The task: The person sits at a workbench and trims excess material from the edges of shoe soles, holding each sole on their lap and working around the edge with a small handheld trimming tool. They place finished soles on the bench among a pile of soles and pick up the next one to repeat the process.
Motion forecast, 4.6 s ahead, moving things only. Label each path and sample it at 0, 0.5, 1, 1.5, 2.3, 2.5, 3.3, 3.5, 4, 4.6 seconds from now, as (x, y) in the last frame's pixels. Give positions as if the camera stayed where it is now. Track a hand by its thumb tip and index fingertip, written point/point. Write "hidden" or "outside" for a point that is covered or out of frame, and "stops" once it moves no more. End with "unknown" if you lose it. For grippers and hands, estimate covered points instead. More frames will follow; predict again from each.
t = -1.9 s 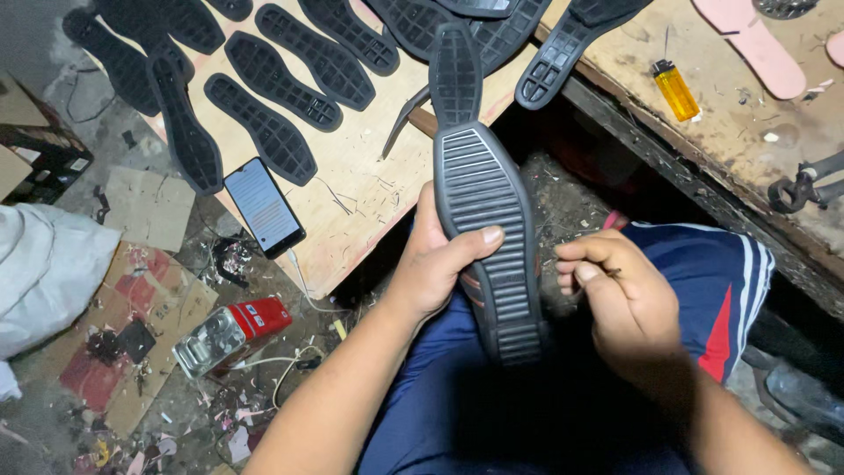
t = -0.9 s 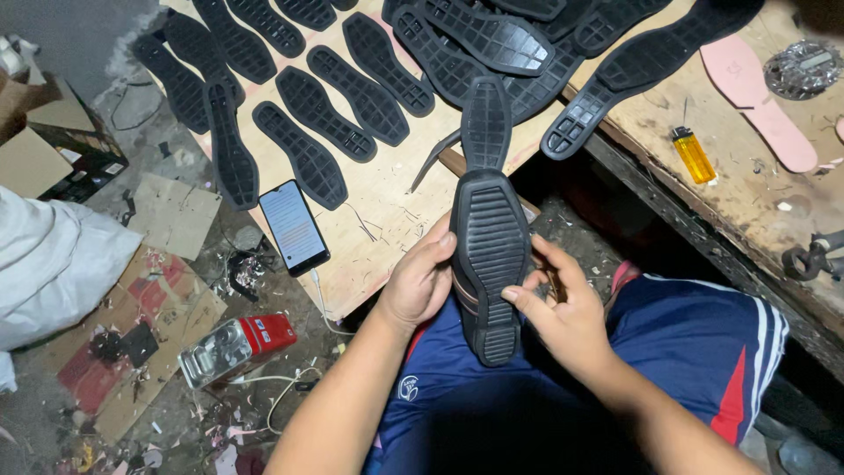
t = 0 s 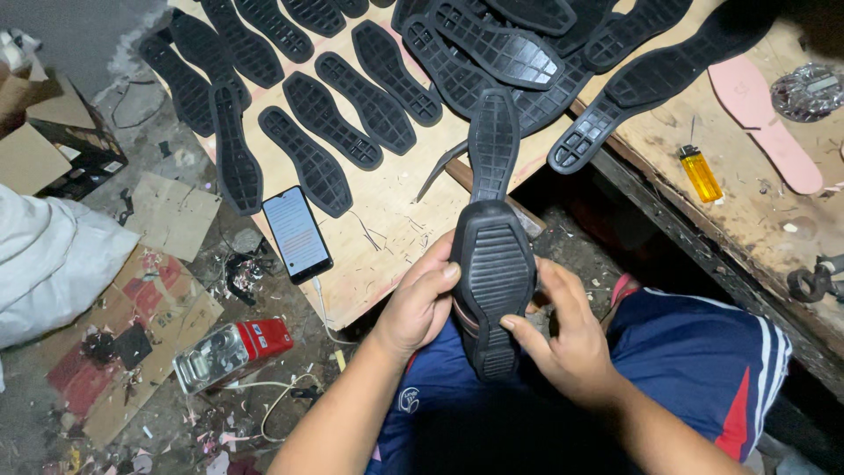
black ribbed rubber sole: (493, 284) (485, 299) (485, 299) (474, 302) (521, 318) (523, 322) (521, 319) (521, 322) (510, 329) (493, 329)
black loafer with pink underside: (464, 314) (458, 332) (459, 330) (452, 269) (514, 284) (516, 286) (514, 286) (516, 290) (499, 289) (483, 291)
thin yellow stick tool: hidden hidden hidden hidden (628, 318) (554, 318) (553, 318) (532, 319) (551, 309) (531, 312)
left hand: (455, 267)/(488, 229) (439, 285)/(477, 245) (447, 289)/(476, 241) (484, 294)/(477, 247) (550, 318)/(543, 282) (550, 322)/(546, 284) (543, 324)/(544, 284) (543, 326)/(546, 285) (532, 324)/(529, 285) (516, 326)/(508, 282)
right hand: (511, 323)/(541, 262) (500, 343)/(504, 305) (502, 341)/(502, 300) (498, 353)/(489, 321) (649, 361)/(645, 342) (607, 362)/(597, 341) (581, 354)/(576, 335) (573, 355)/(571, 338) (584, 346)/(585, 331) (566, 353)/(564, 335)

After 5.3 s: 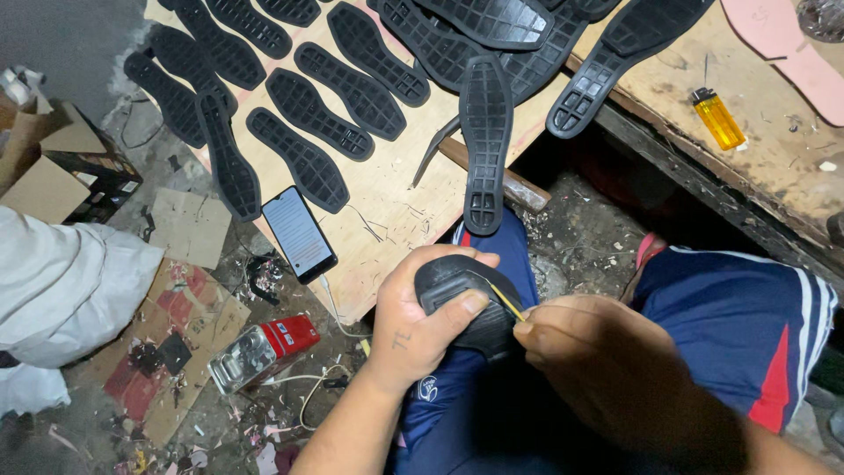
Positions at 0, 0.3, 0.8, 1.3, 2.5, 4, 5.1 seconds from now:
black ribbed rubber sole: (472, 311) (462, 308) (453, 298) (454, 267) (442, 279) (426, 304) (631, 346)
black loafer with pink underside: (468, 269) (469, 271) (470, 270) (488, 259) (473, 274) (452, 283) (639, 317)
thin yellow stick tool: (509, 303) (508, 310) (528, 290) (508, 276) (530, 326) (495, 326) (742, 345)
left hand: (477, 298)/(470, 258) (453, 290)/(447, 251) (425, 269)/(423, 236) (473, 281)/(432, 223) (454, 275)/(413, 243) (454, 315)/(441, 285) (589, 367)/(642, 310)
right hand: (537, 357)/(526, 336) (538, 362)/(520, 341) (522, 315)/(519, 284) (482, 304)/(486, 263) (513, 364)/(520, 306) (510, 367)/(503, 352) (683, 351)/(692, 312)

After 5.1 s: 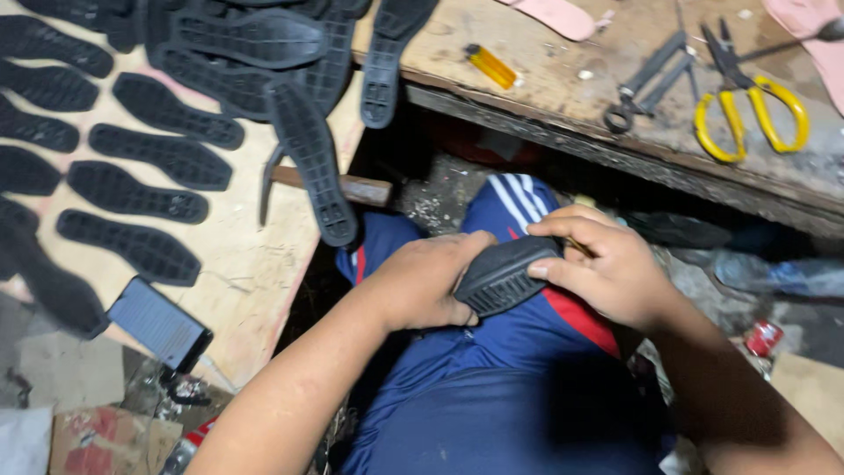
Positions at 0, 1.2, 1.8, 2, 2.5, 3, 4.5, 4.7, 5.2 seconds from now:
black ribbed rubber sole: (498, 288) (459, 239) (468, 247) (471, 266) (475, 276) (469, 277) (483, 275) stops
black loafer with pink underside: (494, 259) (458, 264) (451, 231) (455, 242) (453, 253) (448, 252) (462, 251) (473, 253) (476, 248)
thin yellow stick tool: (578, 245) hidden hidden hidden (577, 237) (501, 268) (567, 248) (569, 248) (535, 255)
left hand: (472, 324)/(492, 252) (388, 281)/(382, 242) (402, 286)/(389, 264) (418, 285)/(414, 263) (474, 290)/(416, 240) (478, 287)/(418, 241) (474, 292)/(436, 245) (485, 292)/(459, 238) (515, 272)/(474, 233)
right hand: (540, 272)/(533, 235) (536, 200)/(533, 210) (542, 211)/(535, 212) (547, 229)/(538, 217) (546, 251)/(542, 225) (529, 272)/(516, 259) (537, 256)/(540, 217) (532, 265)/(535, 229) (556, 262)/(544, 245)

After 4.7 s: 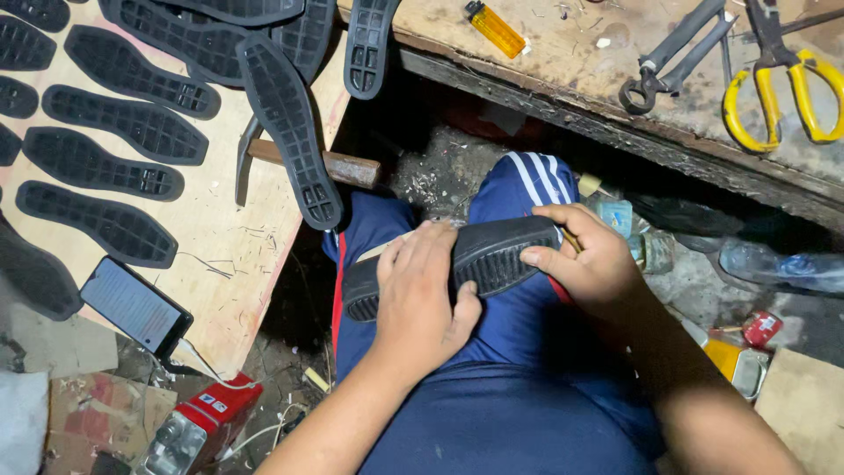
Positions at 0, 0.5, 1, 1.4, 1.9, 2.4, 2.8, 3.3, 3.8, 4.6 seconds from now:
black ribbed rubber sole: (472, 273) (472, 269) (465, 270) (470, 268) (472, 270) (470, 271) (471, 271) (466, 292) (442, 293) (462, 270)
black loafer with pink underside: (467, 243) (469, 240) (467, 240) (470, 238) (472, 239) (473, 240) (473, 239) (471, 261) (438, 265) (461, 249)
thin yellow stick tool: (571, 240) (533, 249) (488, 259) (553, 241) (562, 265) (525, 257) hidden hidden hidden (517, 281)
left hand: (478, 288)/(451, 229) (511, 268)/(468, 223) (498, 269)/(469, 223) (509, 267)/(469, 224) (512, 271)/(473, 227) (511, 271)/(472, 227) (511, 271)/(473, 227) (509, 312)/(480, 242) (490, 306)/(469, 256) (501, 273)/(484, 235)
right hand: (530, 257)/(536, 217) (556, 260)/(544, 241) (511, 281)/(508, 268) (582, 253)/(571, 247) (578, 269)/(565, 246) (544, 270)/(537, 264) (605, 248)/(592, 238) (532, 290)/(543, 244) (587, 272)/(552, 249) (519, 295)/(509, 274)

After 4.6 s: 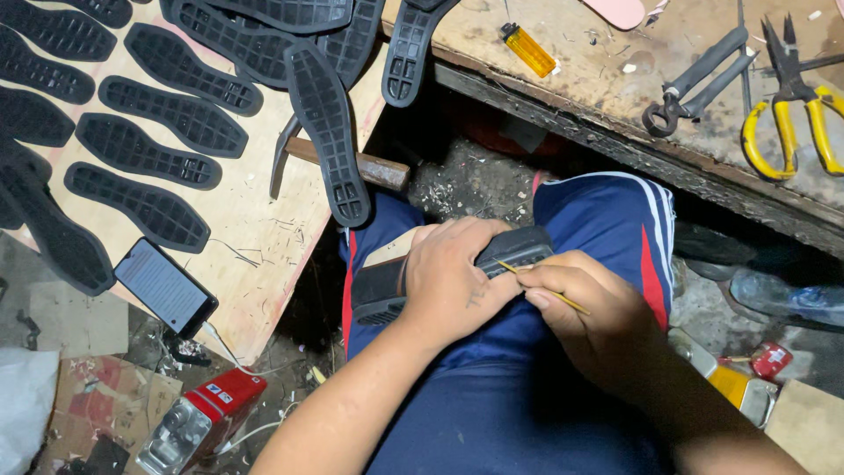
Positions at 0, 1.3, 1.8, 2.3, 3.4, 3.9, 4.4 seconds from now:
black ribbed rubber sole: (485, 270) (481, 269) (478, 267) (474, 267) (477, 273) (420, 246) (386, 228)
black loafer with pink underside: (485, 251) (479, 246) (475, 243) (471, 243) (474, 250) (383, 228) (350, 236)
thin yellow stick tool: (538, 284) (547, 253) (539, 253) (536, 257) (531, 264) (480, 285) (424, 254)
left hand: (523, 276)/(509, 239) (532, 274)/(503, 239) (520, 270)/(496, 238) (515, 270)/(489, 239) (520, 275)/(493, 242) (426, 231)/(397, 209) (366, 231)/(344, 190)
right hand: (540, 297)/(531, 277) (565, 289)/(562, 270) (557, 294)/(555, 274) (554, 297)/(547, 276) (557, 301)/(555, 283) (466, 313)/(470, 255) (406, 291)/(414, 204)

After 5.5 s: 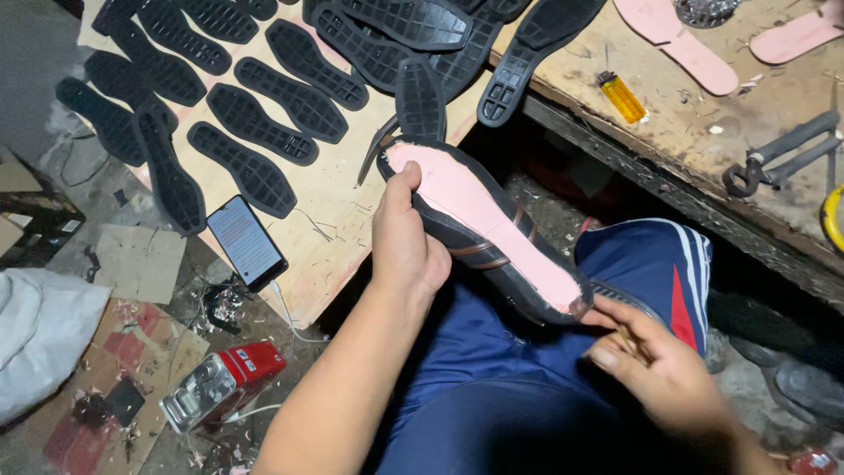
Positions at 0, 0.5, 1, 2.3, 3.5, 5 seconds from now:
black loafer with pink underside: (483, 231) (477, 226) (471, 235) (622, 229) outside hidden
black loafer with pink underside: hidden hidden hidden outside outside (739, 142)
left hand: (409, 168)/(430, 157) (390, 180)/(418, 159) (381, 197)/(407, 167) (549, 168)/(568, 119) (515, 248)/(503, 239) (520, 224)/(532, 186)
right hand: (601, 349)/(592, 301) (601, 284)/(563, 293) (594, 291)/(556, 269) (745, 302)/(612, 253) outside outside

